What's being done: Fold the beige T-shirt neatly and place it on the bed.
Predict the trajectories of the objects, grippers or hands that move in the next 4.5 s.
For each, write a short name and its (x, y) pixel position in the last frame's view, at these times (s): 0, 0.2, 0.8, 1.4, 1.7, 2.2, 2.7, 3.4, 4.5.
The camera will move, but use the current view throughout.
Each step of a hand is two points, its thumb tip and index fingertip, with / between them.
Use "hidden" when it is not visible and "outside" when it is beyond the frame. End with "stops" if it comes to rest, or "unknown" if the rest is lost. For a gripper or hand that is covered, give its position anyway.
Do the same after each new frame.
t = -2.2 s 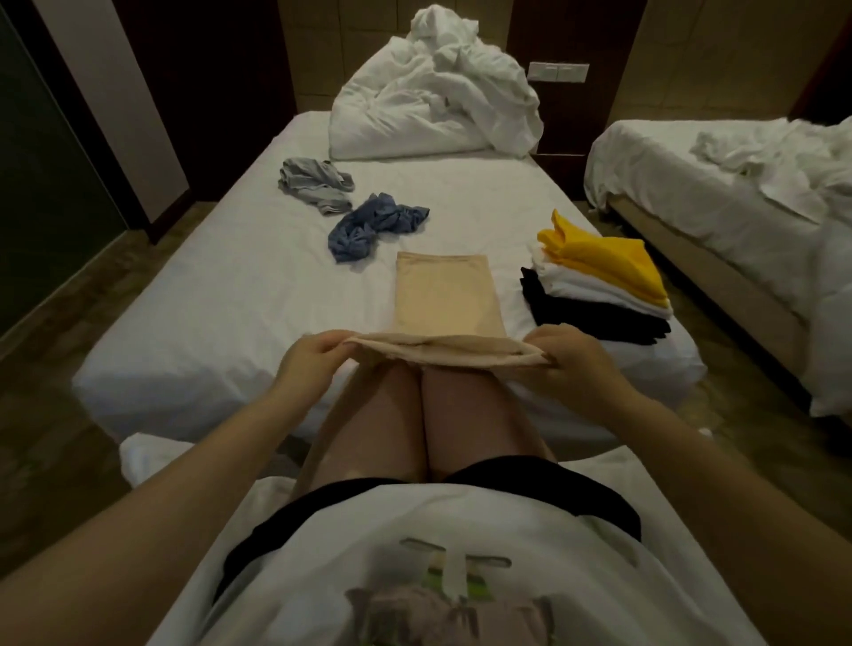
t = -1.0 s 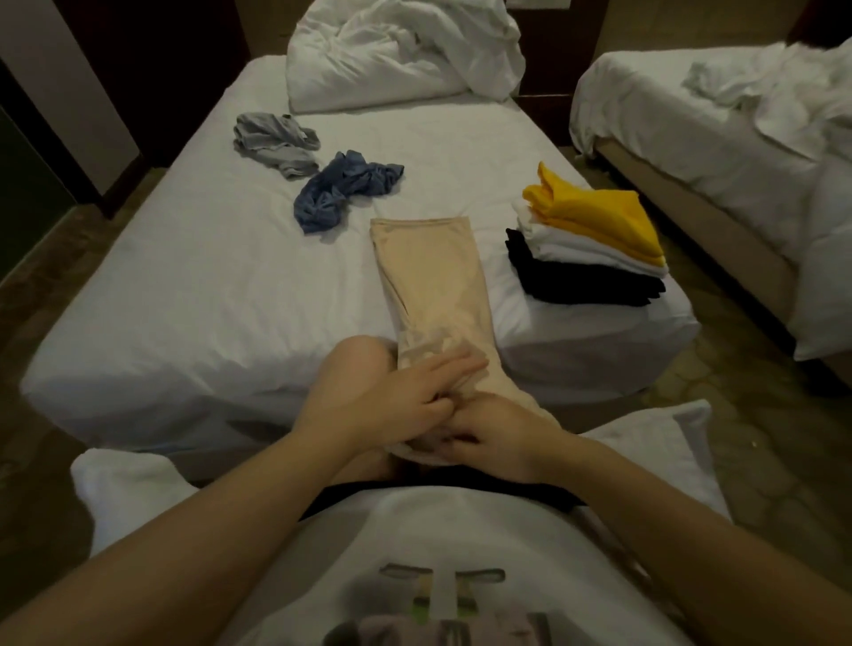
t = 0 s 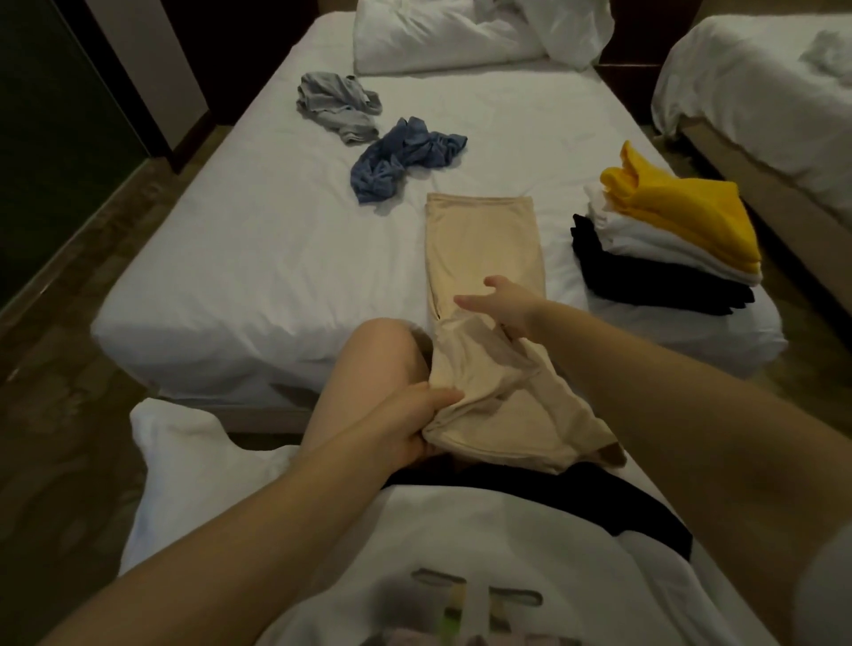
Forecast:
beige T-shirt: (486, 338) (483, 329) (497, 335) (502, 317) (506, 290) (508, 227) (484, 258) (482, 259) (487, 281)
left hand: (462, 398)/(472, 392) (464, 389)/(460, 390) (431, 409)/(462, 375) (472, 393)/(456, 393) (478, 349)/(488, 332) (460, 193)/(486, 206) (457, 215)/(461, 230) (455, 253)/(430, 245) (435, 345)/(441, 313)
right hand: (453, 298)/(484, 278) (464, 342)/(480, 281) (537, 465)/(515, 386) (571, 416)/(554, 397) (583, 337)/(580, 354) (537, 184)/(542, 194) (510, 223)/(517, 209) (516, 256)/(536, 251) (546, 351)/(545, 328)

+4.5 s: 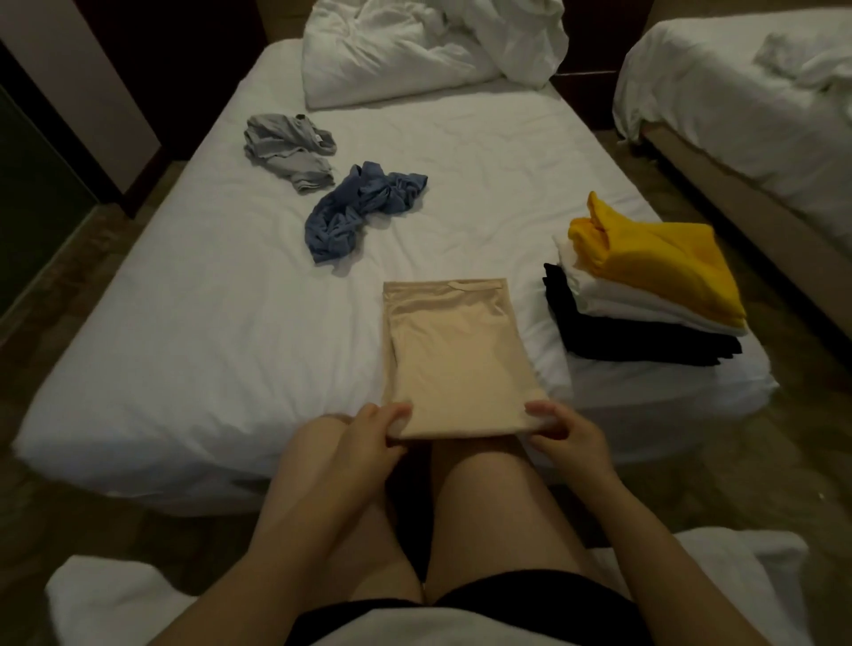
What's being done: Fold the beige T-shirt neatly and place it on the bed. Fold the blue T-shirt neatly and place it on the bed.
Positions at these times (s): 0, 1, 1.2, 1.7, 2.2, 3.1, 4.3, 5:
beige T-shirt: (455, 362) (456, 364) (454, 367) (447, 374) (448, 357) (635, 237) (612, 260) (667, 251)
left hand: (402, 444)/(407, 403) (403, 302)/(404, 319) (399, 284)/(399, 300) (396, 296)/(383, 305) (423, 318)/(378, 305) (665, 215)/(629, 143) (668, 196)/(634, 157) (339, 280)/(311, 267)
right hand: (526, 437)/(523, 411) (518, 314)/(523, 321) (502, 287)/(510, 293) (495, 296)/(519, 290) (482, 323)/(515, 293) (755, 217)/(783, 165) (674, 211)/(691, 189) (397, 260)/(415, 240)

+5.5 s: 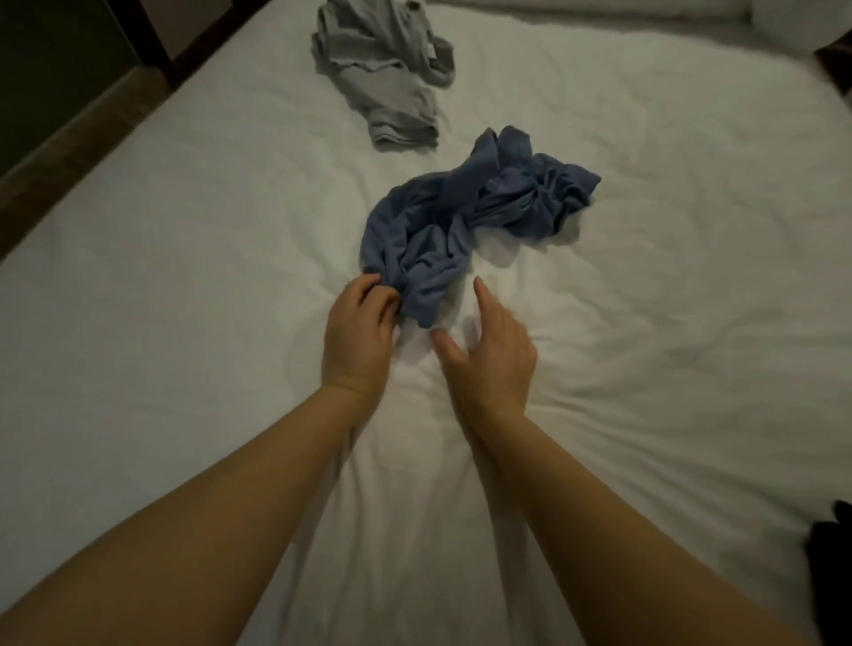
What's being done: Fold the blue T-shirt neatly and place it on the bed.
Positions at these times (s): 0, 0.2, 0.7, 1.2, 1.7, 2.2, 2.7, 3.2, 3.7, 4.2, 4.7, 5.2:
blue T-shirt: (453, 210) (458, 209) (514, 335) hidden hidden hidden hidden hidden hidden hidden hidden hidden
left hand: (391, 303)/(392, 295) (376, 310)/(383, 310) (395, 533)/(396, 560) unknown
right hand: (434, 325)/(483, 275) (414, 326)/(464, 268) (425, 494)/(432, 442) unknown

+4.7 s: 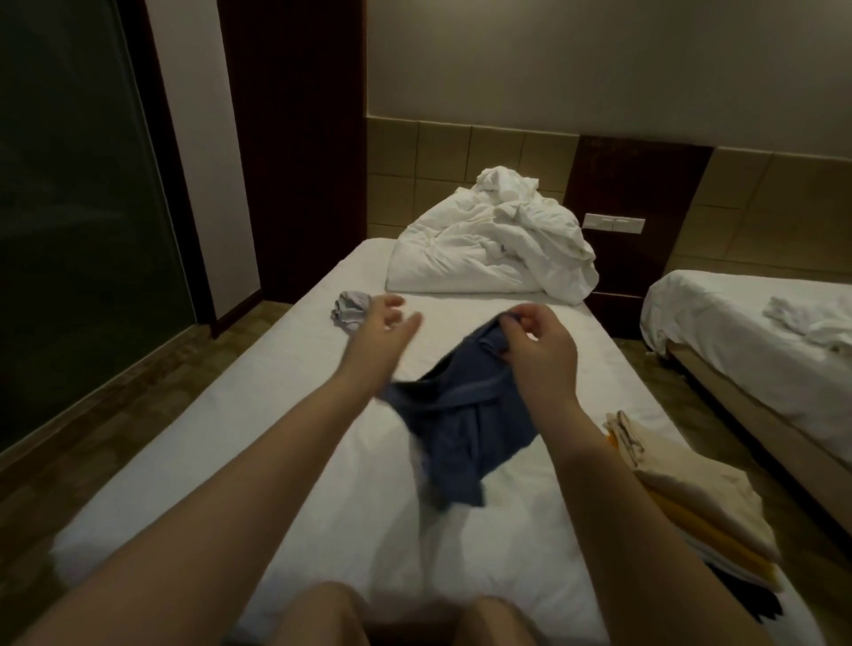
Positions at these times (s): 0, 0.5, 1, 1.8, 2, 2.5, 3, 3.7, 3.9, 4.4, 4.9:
blue T-shirt: (463, 410) (434, 420) (454, 325) (486, 327) (517, 336) (554, 376) (417, 447) (440, 518) (408, 541) (400, 528) (416, 526)
left hand: (416, 312)/(407, 303) (435, 339)/(438, 346) (397, 161)/(409, 177) (473, 346)/(470, 346) (474, 331)/(481, 333) (481, 337)/(491, 349) (444, 262)/(460, 262) (411, 433)/(417, 441) (399, 400)/(409, 394) (368, 356)/(385, 347) (408, 379)/(395, 346)
right hand: (505, 314)/(504, 315) (482, 294)/(482, 296) (510, 85)/(514, 76) (548, 100)/(553, 89) (586, 119)/(590, 110) (631, 161)/(637, 156) (461, 349)/(474, 338) (461, 357)/(438, 365) (414, 398)/(419, 370) (382, 511)/(418, 415) (458, 409)/(457, 443)

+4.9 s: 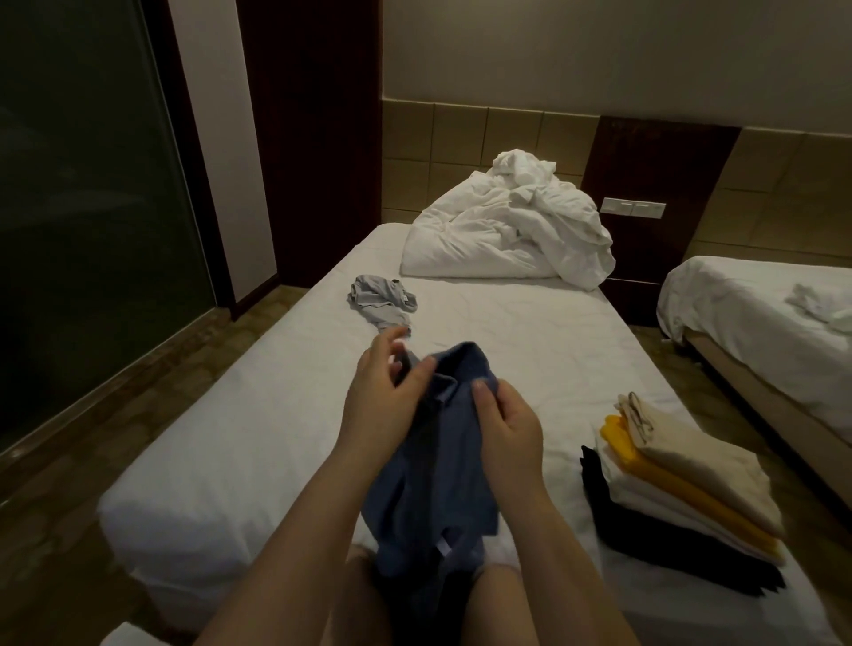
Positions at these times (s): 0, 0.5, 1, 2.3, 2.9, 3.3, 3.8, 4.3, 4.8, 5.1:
blue T-shirt: (434, 486) (456, 518) (448, 510) (450, 390) (435, 390) (503, 300) (505, 271) (485, 275) (489, 354) (483, 391)
left hand: (428, 353)/(415, 322) (498, 407)/(492, 394) (482, 406)/(489, 377) (352, 183)/(354, 195) (336, 216)/(339, 232) (359, 74)/(373, 94) (375, 6)/(386, 16) (400, 99)/(404, 117) (473, 216)/(482, 238) (480, 244)/(493, 249)
right hand: (474, 382)/(473, 412) (481, 391)/(497, 380) (468, 400)/(464, 402) (562, 312)/(555, 320) (620, 222)/(602, 233) (687, 7)/(676, 29) outside/(698, 34) (650, 54)/(628, 90) (521, 231)/(514, 249) (484, 259)/(473, 275)

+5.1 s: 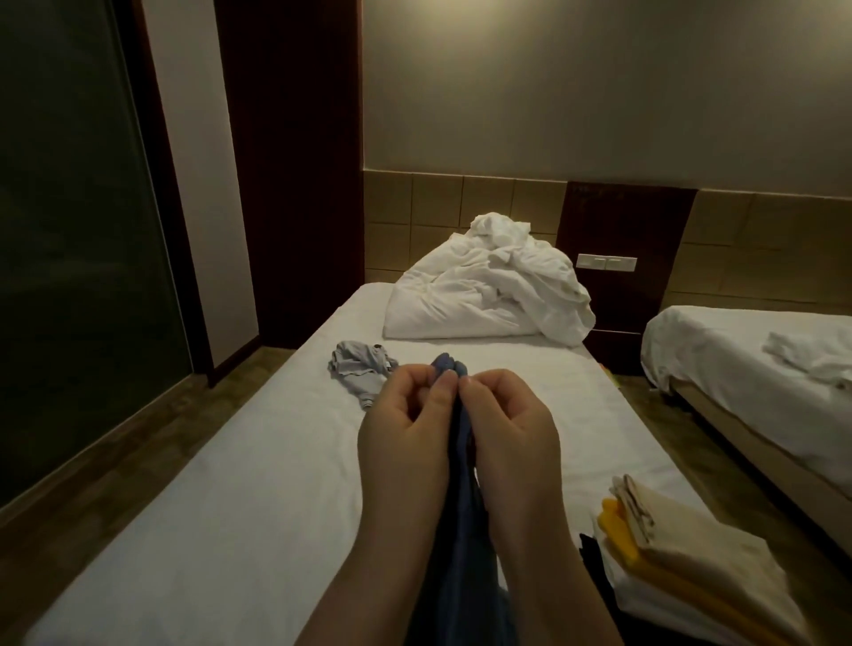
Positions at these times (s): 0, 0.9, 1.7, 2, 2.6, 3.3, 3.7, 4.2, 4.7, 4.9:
blue T-shirt: (459, 546) (448, 569) (450, 509) (493, 422) (524, 390) (494, 368) (507, 463) (505, 477) (455, 459) (450, 455)
left hand: (449, 367)/(463, 373) (463, 388)/(472, 387) (460, 342)/(459, 334) (483, 322)/(477, 328) (462, 342)/(454, 369) (397, 216)/(410, 237) (424, 354)/(447, 319) (490, 298)/(496, 314) (471, 246)/(484, 265) (459, 258)/(469, 279)
right hand: (454, 380)/(443, 399) (468, 392)/(478, 390) (484, 296)/(482, 307) (496, 199)/(503, 211) (559, 146)/(566, 164) (629, 133)/(627, 160) (490, 240)/(500, 252) (482, 275)/(489, 283) (551, 372)/(567, 358) (582, 308)/(587, 330)

